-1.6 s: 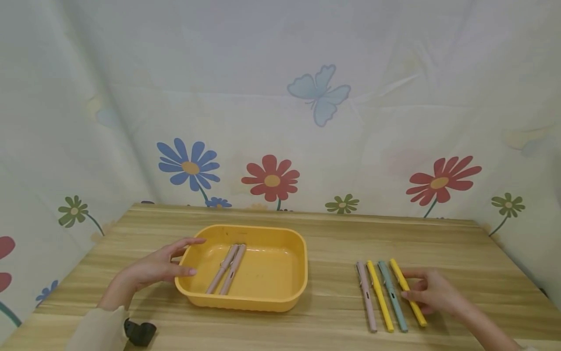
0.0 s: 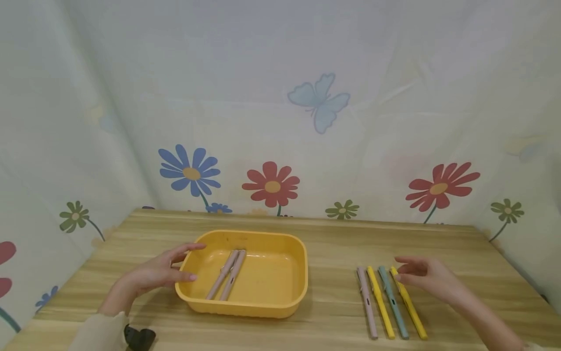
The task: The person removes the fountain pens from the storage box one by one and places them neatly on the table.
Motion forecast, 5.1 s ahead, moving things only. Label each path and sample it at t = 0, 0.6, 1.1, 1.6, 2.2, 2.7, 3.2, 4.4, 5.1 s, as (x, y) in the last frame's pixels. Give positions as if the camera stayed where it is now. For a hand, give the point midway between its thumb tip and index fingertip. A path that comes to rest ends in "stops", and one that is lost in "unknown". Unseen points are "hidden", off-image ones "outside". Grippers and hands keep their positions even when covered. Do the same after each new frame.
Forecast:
pink fountain pen: (234, 275) (234, 275) (234, 275) (234, 275) (234, 275) (232, 278) (238, 278) (271, 266) (333, 257)
right hand: (386, 265) (331, 243) (295, 240) (252, 252) (232, 261) (229, 276) (231, 271) (262, 256) (323, 246)

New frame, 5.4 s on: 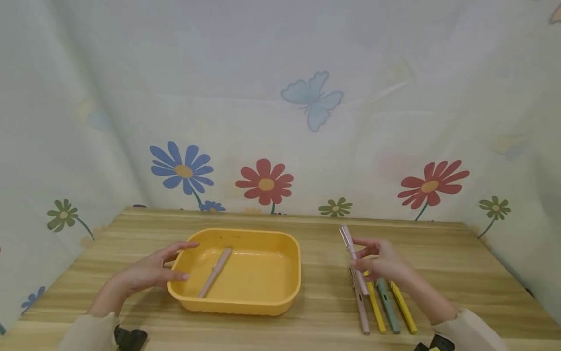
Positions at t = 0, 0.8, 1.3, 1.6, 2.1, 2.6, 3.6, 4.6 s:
pink fountain pen: (354, 260) (409, 282) (411, 293) stops
right hand: (343, 248) (395, 268) (398, 279) (398, 282) (398, 284) (399, 283) (370, 246) (295, 238)

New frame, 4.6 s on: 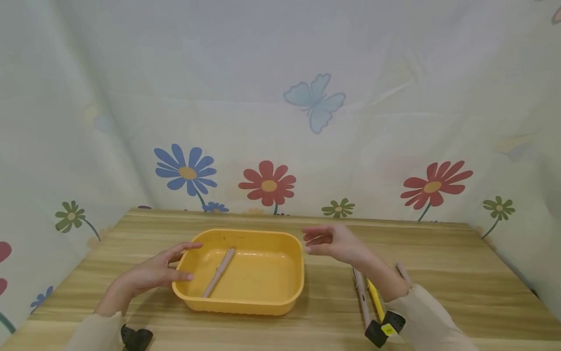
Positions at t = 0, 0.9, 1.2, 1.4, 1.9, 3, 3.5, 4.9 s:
pink fountain pen: (219, 272) (219, 272) (219, 272) (219, 274) (219, 274) (236, 272) (257, 266) (406, 264)
right hand: (298, 238) (228, 258) (219, 261) (213, 273) (209, 280) (232, 275) (248, 261) (390, 252)

